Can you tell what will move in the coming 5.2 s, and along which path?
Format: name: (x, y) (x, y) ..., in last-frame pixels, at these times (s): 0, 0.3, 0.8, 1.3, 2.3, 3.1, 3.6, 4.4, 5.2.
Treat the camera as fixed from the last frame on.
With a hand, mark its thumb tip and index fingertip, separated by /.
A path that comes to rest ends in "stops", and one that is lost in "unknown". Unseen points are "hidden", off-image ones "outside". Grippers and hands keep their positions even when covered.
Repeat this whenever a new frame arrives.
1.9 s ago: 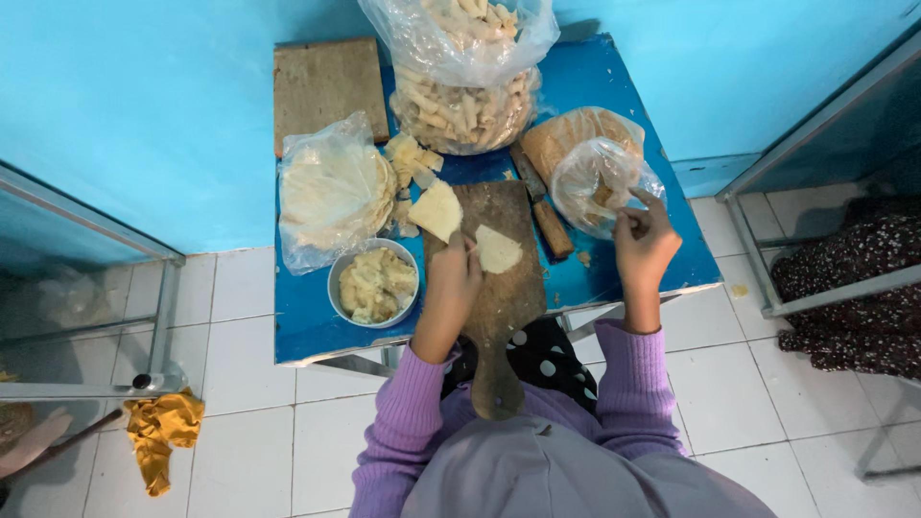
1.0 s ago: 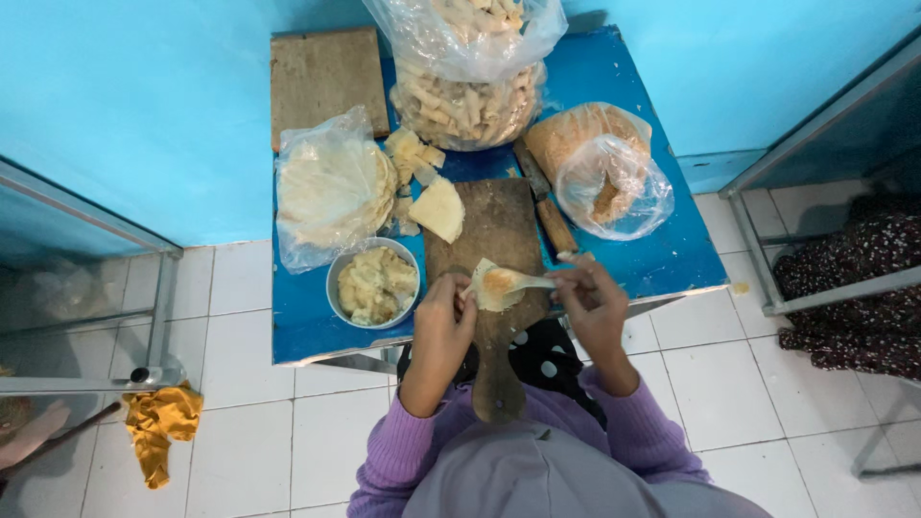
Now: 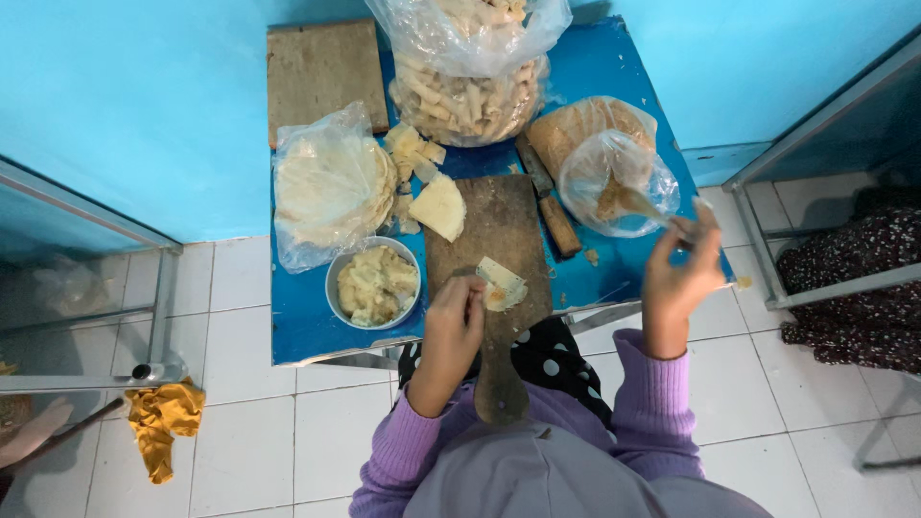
pale plastic spoon: (640, 206) (618, 213) stops
pastry wrapper with filling: (501, 285) (500, 285) (492, 274) (491, 273) (488, 270) (482, 266) (492, 241) hidden hidden
large clear bag of pastry rolls: (469, 70) (469, 70) (469, 70) (469, 70) (469, 70) (469, 70) (469, 70) (462, 36) (470, 22)
left hand: (476, 294)/(477, 287) (484, 299)/(485, 287) (488, 301)/(490, 285) (493, 312)/(491, 292) (484, 296)/(487, 286) (474, 276)/(473, 266) (443, 303)/(445, 284) outside outside
right hand: (671, 223)/(698, 197) (533, 284)/(550, 256) (505, 294)/(510, 258) (508, 305)/(501, 276) (505, 290)/(499, 248) (499, 273)/(485, 248) (507, 249)/(486, 224) (453, 39)/(410, 31) (471, 20)/(468, 11)

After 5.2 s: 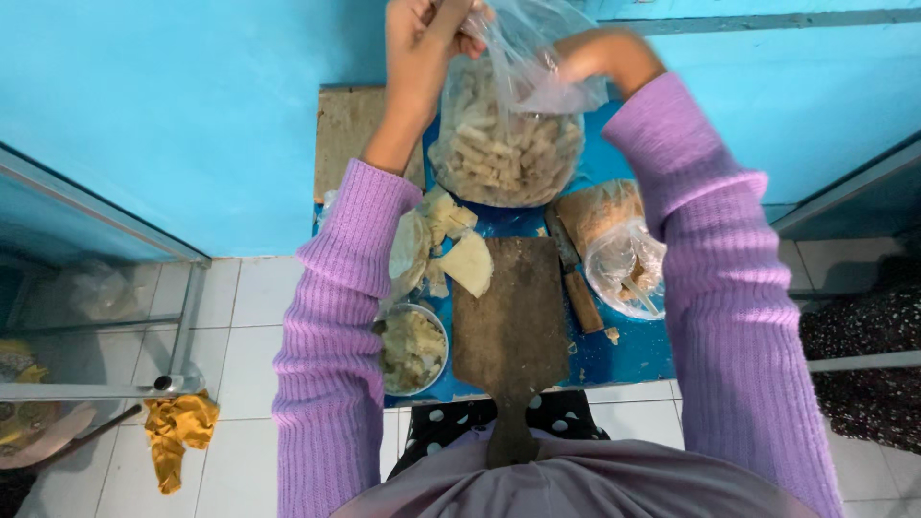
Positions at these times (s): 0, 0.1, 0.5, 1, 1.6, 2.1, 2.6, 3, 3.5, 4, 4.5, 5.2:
left hand: outside outside (445, 10)/(460, 30) (392, 42)/(409, 48) (437, 88)/(442, 95) (431, 39)/(442, 25) outside outside (408, 4)/(413, 9) (453, 141)/(451, 110) (468, 173)/(453, 140) (436, 132)/(426, 108)
right hand: (510, 108)/(507, 95) (524, 92)/(525, 79) (479, 99)/(463, 84) (557, 54)/outside (579, 9)/(571, 6) outside (514, 41)/(492, 28) (528, 74)/(516, 59) (504, 77)/(484, 63) (541, 119)/(518, 70) (544, 146)/(558, 97) (481, 276)/(464, 244)

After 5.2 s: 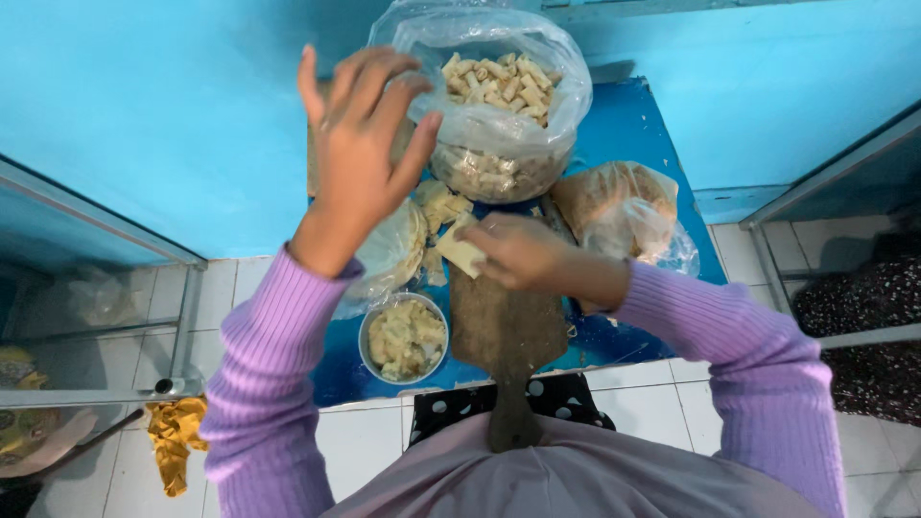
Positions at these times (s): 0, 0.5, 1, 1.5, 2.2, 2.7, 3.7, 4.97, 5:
stack of triangular wrappers: (460, 248) (454, 240) (500, 313) (501, 323) (504, 330) (499, 333) (503, 352) (544, 386) (544, 387)
left hand: (432, 116)/(421, 92) (451, 419)/(470, 397) (484, 334)/(493, 301) (493, 350)/(489, 314) (498, 354)/(490, 316) (493, 352)/(487, 316) (489, 367)/(487, 329) (521, 392)/(530, 356) (523, 392)/(533, 357)
right hand: (481, 265)/(463, 233) (473, 255)/(452, 217) (499, 349)/(514, 303) (510, 347)/(517, 310) (515, 349)/(524, 311) (512, 357)/(530, 307) (541, 270)/(541, 233) (518, 234)/(507, 205) (518, 231)/(505, 203)

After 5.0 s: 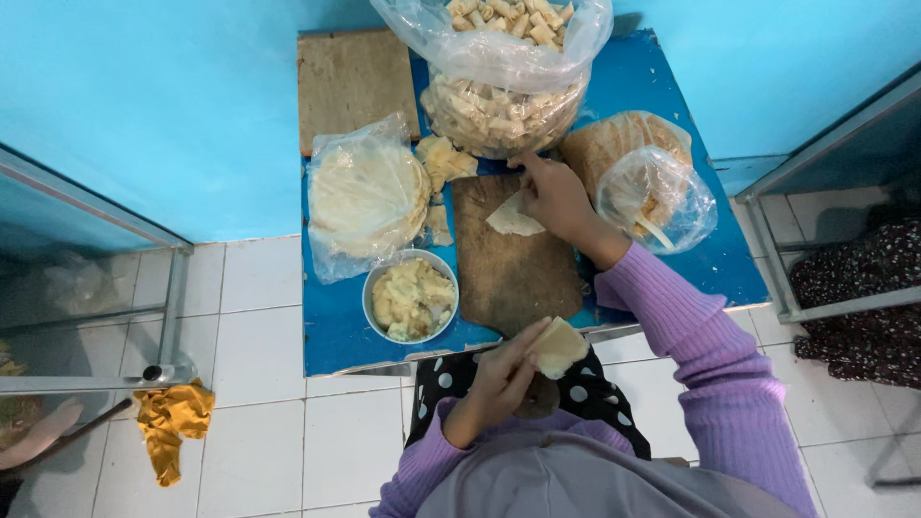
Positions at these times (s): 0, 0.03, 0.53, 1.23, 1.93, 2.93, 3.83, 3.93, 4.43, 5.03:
stack of triangular wrappers: (557, 348) (557, 349) (568, 365) (565, 377) (510, 304) (507, 311) (500, 308) (502, 313) stops
thin torn wrapper sheet: (514, 217) (514, 217) (510, 214) (493, 199) (436, 190) hidden hidden hidden hidden hidden
left hand: (532, 356)/(540, 319) (534, 357)/(544, 320) (544, 367)/(561, 331) (537, 374)/(560, 345) (505, 328)/(478, 278) (497, 341)/(469, 283) (497, 337)/(460, 282) (495, 333)/(460, 283) (490, 340)/(460, 291) (492, 354)/(461, 290)
right hand: (524, 194)/(512, 163) (524, 192)/(510, 161) (523, 193)/(510, 163) (505, 200)/(496, 170) (518, 332)/(517, 309) (516, 349)/(514, 315) (516, 331)/(506, 307) (526, 310)/(522, 281) (533, 229)/(530, 205) (515, 326)/(518, 294)

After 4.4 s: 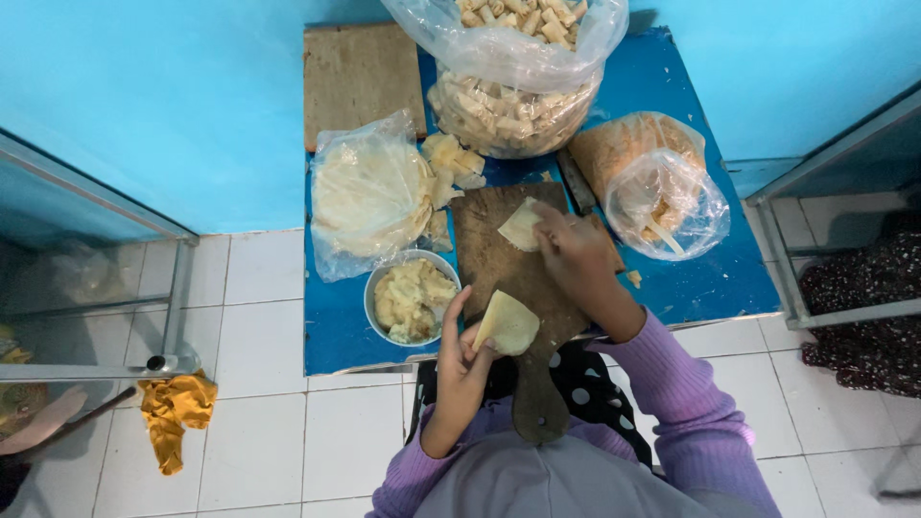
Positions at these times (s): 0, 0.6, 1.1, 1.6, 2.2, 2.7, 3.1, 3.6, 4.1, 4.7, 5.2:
stack of triangular wrappers: (507, 324) (505, 320) (501, 320) (508, 328) (506, 328) (518, 340) (521, 336) stops
left hand: (493, 342)/(464, 291) (494, 357)/(464, 291) (494, 342)/(464, 291) (491, 339)/(462, 291) (491, 340)/(462, 291) (498, 344)/(479, 295) stops
right hand: (539, 231)/(536, 206) (518, 330)/(522, 298) (520, 340)/(515, 317) (563, 229)/(562, 217) (538, 269)/(524, 247) (525, 325)/(518, 288) (537, 330)/(527, 272) (543, 282)/(529, 238) (541, 256)/(541, 207) (525, 293)/(524, 247) (522, 278)/(514, 243)

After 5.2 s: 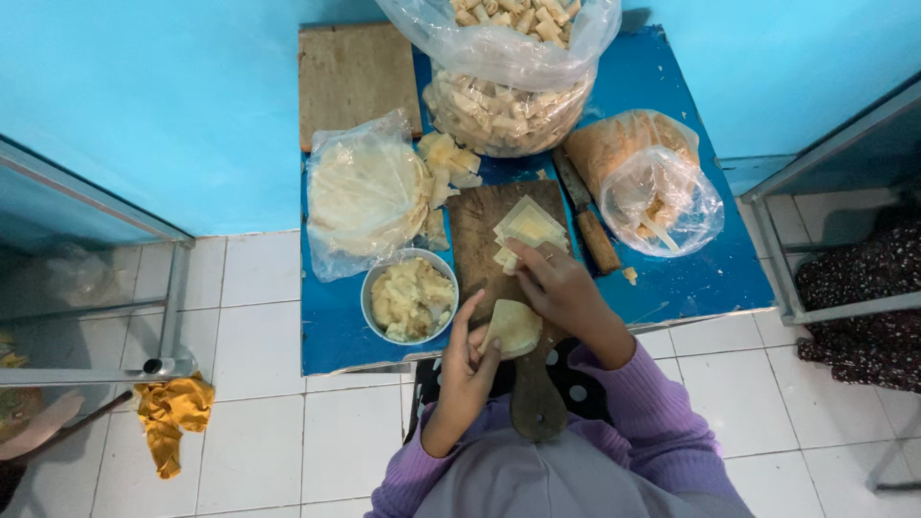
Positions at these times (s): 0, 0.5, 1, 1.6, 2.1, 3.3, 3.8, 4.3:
stack of triangular wrappers: (512, 329) (512, 330) (508, 322) (510, 335) (502, 335) (510, 343) (495, 343) (530, 339)
thin triangular wrapper sheet: hidden hidden hidden (527, 308) (532, 266) (532, 266) hidden hidden
thin triangular wrapper sheet: hidden hidden hidden hidden hidden (548, 314) (530, 277) (532, 282)
left hand: (499, 344)/(479, 292) (497, 343)/(476, 294) (497, 355)/(468, 291) (495, 347)/(466, 293) (485, 347)/(455, 295) (485, 351)/(455, 298) (475, 348)/(444, 297) (511, 341)/(481, 287)
right hand: (519, 276)/(511, 241) (536, 268)/(530, 243) (515, 356)/(512, 325) (554, 306)/(561, 271) (553, 275)/(561, 266) (577, 306)/(582, 276) (539, 298)/(532, 275) (549, 338)/(547, 300)

